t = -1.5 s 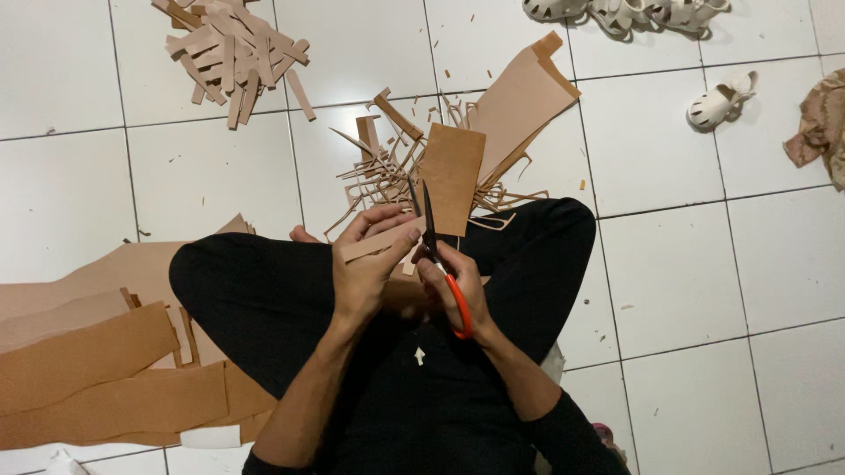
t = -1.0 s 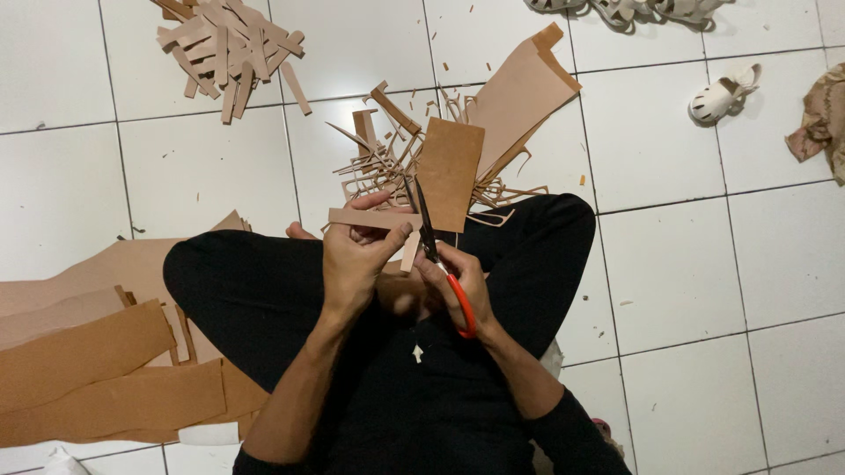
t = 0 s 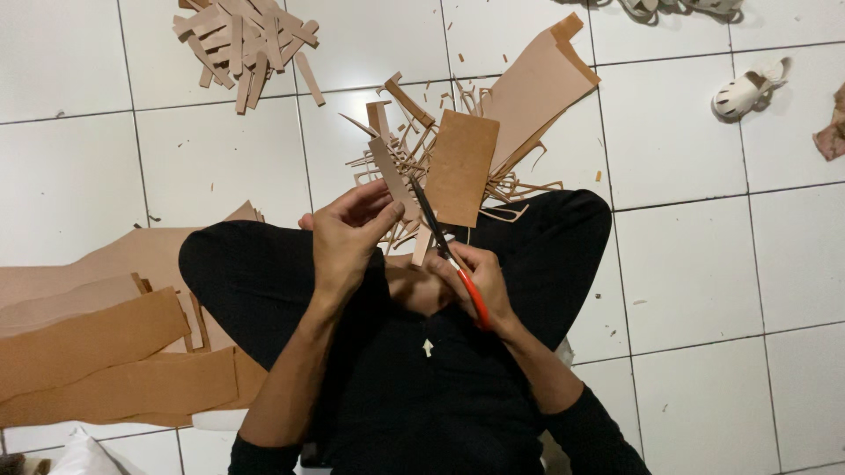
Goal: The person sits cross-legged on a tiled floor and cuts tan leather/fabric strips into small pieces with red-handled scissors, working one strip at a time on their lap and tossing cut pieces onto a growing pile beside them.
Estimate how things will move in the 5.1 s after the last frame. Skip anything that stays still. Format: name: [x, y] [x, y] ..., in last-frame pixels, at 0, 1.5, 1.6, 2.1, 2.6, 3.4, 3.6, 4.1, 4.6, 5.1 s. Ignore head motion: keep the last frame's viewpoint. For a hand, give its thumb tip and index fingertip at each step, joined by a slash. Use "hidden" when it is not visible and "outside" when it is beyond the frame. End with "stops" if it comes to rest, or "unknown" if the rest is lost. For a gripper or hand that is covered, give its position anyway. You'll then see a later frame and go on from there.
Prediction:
tan leather strip: [393, 178] [406, 187] [406, 191] [413, 217] [381, 171] [389, 169] [386, 173] [419, 205] [431, 240] [436, 256]
left hand: [399, 205]/[389, 176] [399, 216]/[400, 198] [399, 225]/[401, 203] [411, 243]/[411, 224] [396, 210]/[382, 181] [405, 212]/[393, 183] [399, 199]/[386, 168] [419, 217]/[409, 187] [420, 228]/[414, 198] [429, 244]/[426, 216]
right hand: [434, 259]/[437, 276] [453, 262]/[441, 276] [455, 266]/[430, 285] [454, 262]/[426, 290] [421, 272]/[418, 267] [424, 265]/[427, 273] [424, 268]/[431, 283] [429, 258]/[427, 269] [424, 265]/[421, 257] [431, 265]/[429, 264]

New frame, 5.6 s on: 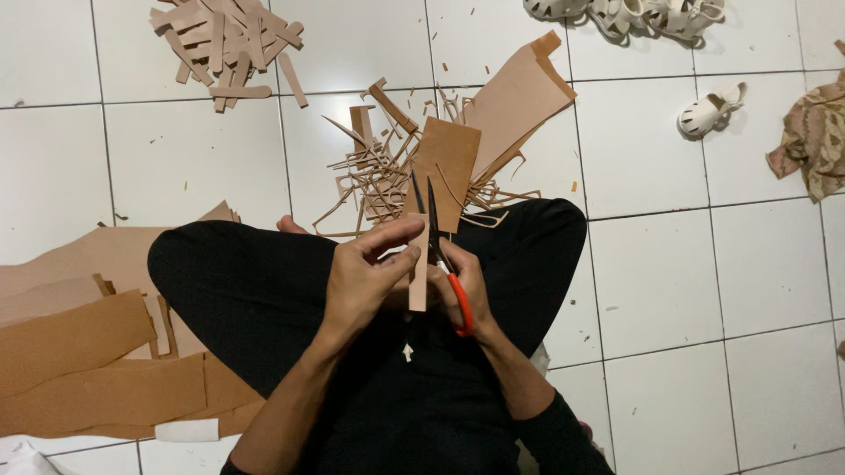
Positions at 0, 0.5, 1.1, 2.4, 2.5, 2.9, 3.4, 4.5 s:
red-handled scissors: [441, 259] [438, 260] [424, 255] [399, 232] [408, 225] stops
tan leather strip: [419, 263] [411, 245] [371, 235] [357, 209] [359, 209] [360, 211] [360, 206] [360, 201]
left hand: [416, 251]/[418, 222] [399, 247]/[412, 222] [403, 222]/[396, 206] [377, 196]/[377, 186] [378, 196]/[378, 188] [384, 203]/[379, 188] [382, 196]/[380, 183] [389, 191]/[377, 156]
right hand: [426, 268]/[418, 257] [424, 272]/[424, 270] [407, 262]/[406, 265] [385, 255]/[375, 227] [398, 224]/[386, 230] [395, 236]/[381, 222] [401, 225]/[384, 228] [398, 222]/[385, 227]

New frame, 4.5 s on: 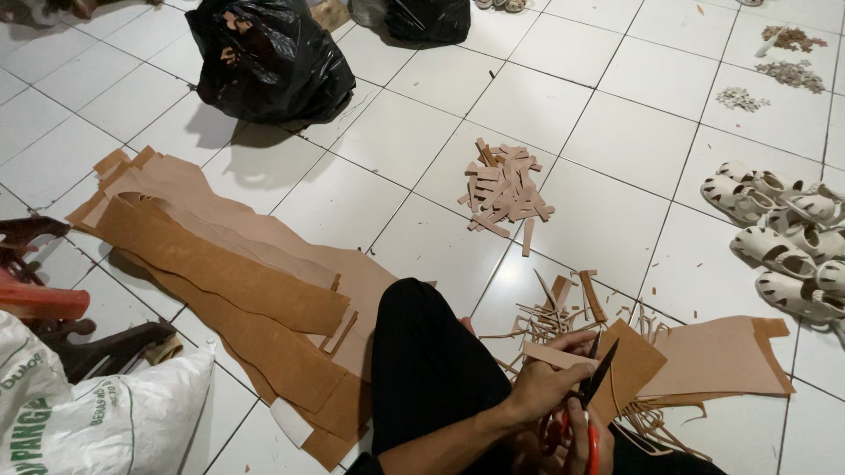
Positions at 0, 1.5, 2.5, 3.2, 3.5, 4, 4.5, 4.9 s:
red-handled scissors: [582, 404] [578, 410] [575, 409] [577, 407] [579, 410] [586, 409] [570, 430] [586, 445]
tan leather strip: [560, 358] [554, 363] [548, 361] [550, 363] [551, 364] [559, 369] [539, 379] [550, 392]
left hand: [593, 367]/[594, 334] [588, 369]/[588, 328] [584, 367]/[582, 338] [585, 367]/[583, 347] [583, 369]/[580, 344] [590, 375]/[587, 365] [569, 387]/[570, 377] [586, 404]/[584, 388]
right hand: [575, 396]/[554, 392] [572, 400]/[548, 397] [569, 398]/[547, 403] [572, 401]/[548, 400] [572, 404]/[548, 405] [582, 404]/[554, 401] [561, 427]/[544, 421] [575, 435]/[560, 424]

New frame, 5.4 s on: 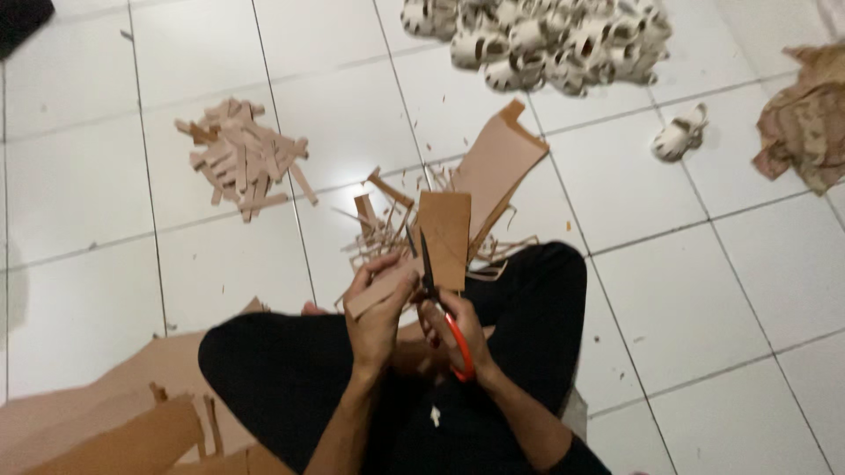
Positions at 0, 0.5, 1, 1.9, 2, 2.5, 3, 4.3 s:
red-handled scissors: [434, 298] [426, 311] [444, 312] [449, 320] [448, 320] [447, 317] [448, 320] [451, 323]
tan leather strip: [383, 288] [381, 293] [395, 295] [391, 262] [393, 260] [395, 263] [407, 245] [433, 292]
left hand: [410, 274]/[400, 256] [401, 287]/[398, 271] [424, 287]/[421, 273] [423, 284]/[408, 270] [417, 280]/[389, 283] [419, 289]/[398, 275] [422, 284]/[408, 248] [427, 292]/[420, 262]
right hand: [427, 301]/[416, 301] [412, 316]/[407, 321] [434, 317]/[419, 313] [440, 326]/[429, 333] [439, 326]/[429, 333] [439, 324]/[425, 325] [441, 331]/[433, 339] [437, 324]/[435, 343]

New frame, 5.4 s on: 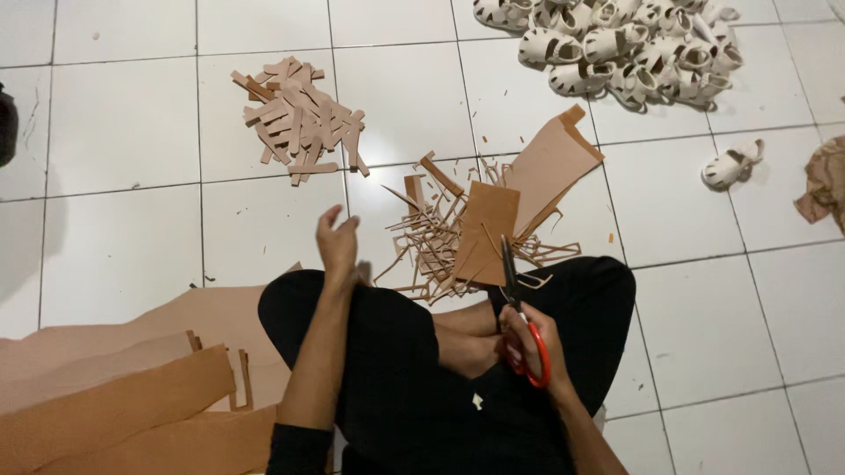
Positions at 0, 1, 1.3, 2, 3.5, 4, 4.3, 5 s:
red-handled scissors: [515, 306] [568, 284] [535, 249] [554, 257] [549, 319] [533, 318] [532, 318] [543, 317]
rectangular brown leather sheet: [486, 232] [486, 232] [486, 232] [478, 247] [516, 243] [509, 217] [516, 219] [489, 261]
left hand: [358, 206]/[338, 194] [528, 263]/[526, 253] unknown
right hand: [506, 310]/[501, 325] [562, 287]/[553, 300] [522, 251]/[514, 257] [534, 264]/[532, 271] [530, 320]/[534, 312] [532, 328]/[504, 314] [528, 335]/[504, 314] [539, 320]/[519, 339]

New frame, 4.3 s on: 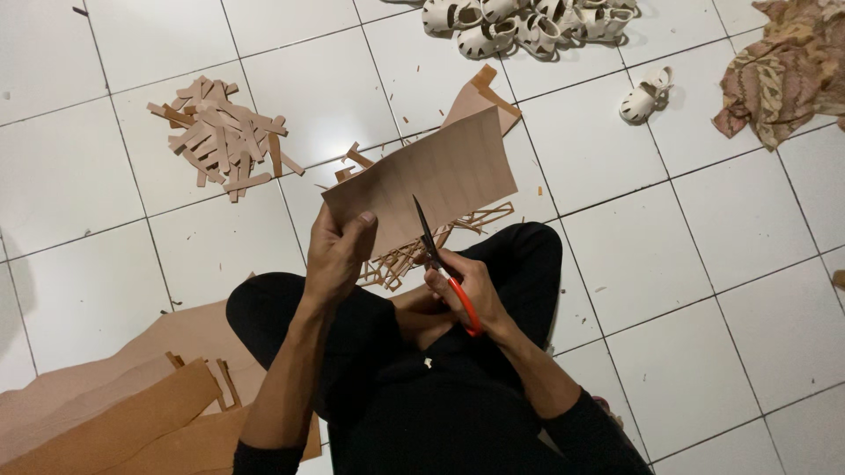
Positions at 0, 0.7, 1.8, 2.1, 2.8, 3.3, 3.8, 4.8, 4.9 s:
rectangular brown leather sheet: [425, 179] [409, 220] [417, 197] [415, 188] [426, 187] [447, 211] [436, 212] stops
brown leather strip: hidden hidden hidden hidden hidden hidden [392, 219] [398, 201] [401, 202]
left hand: [369, 214]/[366, 200] [394, 230]/[394, 217] [381, 209]/[373, 189] [385, 203]/[374, 182] [407, 212]/[394, 187] [417, 222]/[407, 193] [394, 222]/[403, 198] [384, 210]/[374, 205] [390, 209]/[382, 205]
right hand: [427, 275]/[421, 263] [440, 262]/[436, 281] [427, 274]/[430, 283] [423, 274]/[420, 274] [427, 268]/[436, 287] [429, 268]/[434, 282] [436, 272]/[433, 280] [436, 265]/[439, 272] [432, 260]/[435, 273]

